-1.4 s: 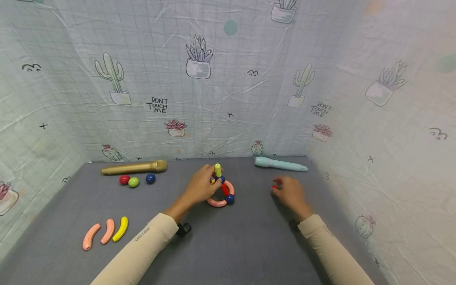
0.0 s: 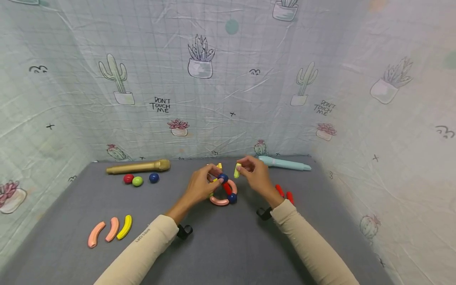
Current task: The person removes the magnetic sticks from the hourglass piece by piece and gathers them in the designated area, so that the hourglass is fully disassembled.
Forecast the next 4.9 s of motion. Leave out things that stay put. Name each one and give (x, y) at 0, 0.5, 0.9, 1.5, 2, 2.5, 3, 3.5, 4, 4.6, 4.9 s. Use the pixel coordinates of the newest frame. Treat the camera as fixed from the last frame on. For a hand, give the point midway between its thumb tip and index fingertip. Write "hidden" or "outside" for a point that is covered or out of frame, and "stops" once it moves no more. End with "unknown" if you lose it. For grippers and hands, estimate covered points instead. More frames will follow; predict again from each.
short lime green magnetic stick: (237, 170) (267, 185) (271, 191) stops
dark blue magnetic ball: (224, 178) (223, 178) (223, 180) (223, 181) (223, 181) (223, 178) (200, 176) (153, 177) (117, 179) (117, 184) (116, 184)
left hand: (221, 177) (222, 180) (223, 182) (222, 182) (223, 182) (222, 180) (200, 178) (152, 178) (116, 182) (114, 184) (125, 177)
right hand: (235, 166) (263, 180) (266, 183) (225, 182) (218, 183) (218, 184) (217, 185) (218, 185) (217, 185) (219, 186) (221, 186)

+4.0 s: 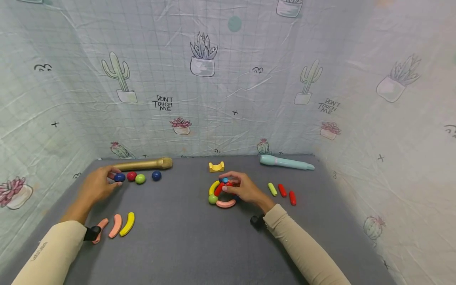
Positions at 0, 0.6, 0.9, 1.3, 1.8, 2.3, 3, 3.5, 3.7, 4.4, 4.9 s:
short red magnetic stick: (230, 184) (230, 184) (230, 184) (230, 184) (230, 188) (232, 187) (254, 184) (267, 190) (267, 188) (271, 191) (271, 191)
short light blue magnetic stick: (225, 180) (225, 180) (225, 180) (225, 180) (225, 180) (225, 180) (225, 180) (225, 180) (225, 180) (226, 182) (237, 183)
left hand: (119, 179) (117, 181) (128, 175) (170, 180) (209, 196) (213, 199) stops
right hand: (219, 184) (221, 184) (223, 184) (228, 188) (229, 191) (230, 190) (252, 186) (267, 191) (260, 187) (222, 184) (233, 179)

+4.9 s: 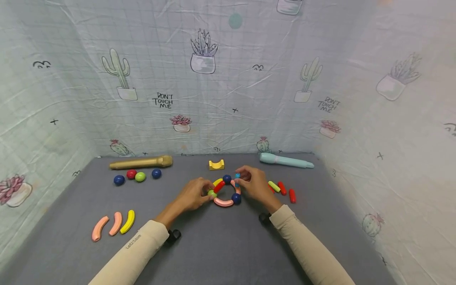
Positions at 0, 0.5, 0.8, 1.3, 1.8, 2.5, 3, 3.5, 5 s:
short light blue magnetic stick: (237, 180) (261, 186) (265, 188) stops
short red magnetic stick: (219, 187) (219, 187) (219, 187) (219, 186) (218, 189) (248, 185) (258, 188) stops
green magnetic ball: (212, 194) (212, 194) (212, 194) (212, 194) (212, 194) (212, 194) (212, 194) (213, 193) (212, 182)
left hand: (213, 194) (213, 195) (212, 194) (212, 194) (212, 194) (212, 195) (212, 195) (213, 192) (223, 204)
right hand: (233, 177) (257, 182) (261, 181) (221, 185) (218, 184) (245, 179) (259, 179) (221, 197) (230, 201)

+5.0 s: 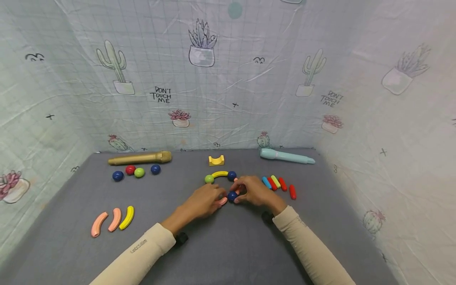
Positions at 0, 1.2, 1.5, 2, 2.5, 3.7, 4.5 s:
curved pink magnetic stick: (222, 201) (143, 215) (141, 217) (138, 220) stops
dark blue magnetic ball: (232, 196) (225, 201) (220, 203) (207, 200) (203, 201) hidden (151, 179)
curved pink magnetic stick: (237, 188) (235, 195) (232, 198) (222, 203) (218, 203) (211, 207) (215, 205)
dark blue magnetic ball: (232, 176) (236, 182) (235, 186) (233, 192) (230, 194) (226, 202) (222, 201)
curved yellow magnetic stick: (219, 173) (225, 174) (226, 176) (228, 179) (229, 179) (230, 187) (229, 196)
green magnetic ball: (209, 180) (209, 180) (215, 176) (220, 175) (223, 175) (224, 180) (225, 180)
left hand: (223, 200) (147, 215) (165, 207) (212, 202) (208, 204) (154, 175) (215, 205)
right hand: (230, 197) (230, 186) (231, 191) (228, 194) (227, 196) (224, 204) (222, 203)

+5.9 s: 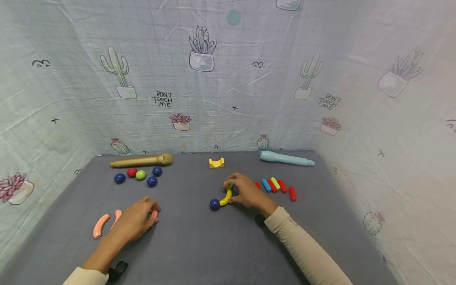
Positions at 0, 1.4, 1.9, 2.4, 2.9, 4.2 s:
curved pink magnetic stick: (154, 215) (141, 220) (141, 220) (141, 220) (141, 220) hidden
dark blue magnetic ball: (214, 204) (199, 199) (175, 174) (172, 169) stops
curved yellow magnetic stick: (227, 199) (214, 204) (215, 203) (214, 203) (212, 207) (159, 215)
green magnetic ball: (229, 187) (228, 197) (228, 199) (227, 199) (222, 200) (189, 185)
left hand: (158, 216) (203, 202) (177, 177) (172, 172) (206, 203) (163, 217)
right hand: (224, 196) (221, 203) (222, 203) (222, 203) (217, 202) (185, 187)

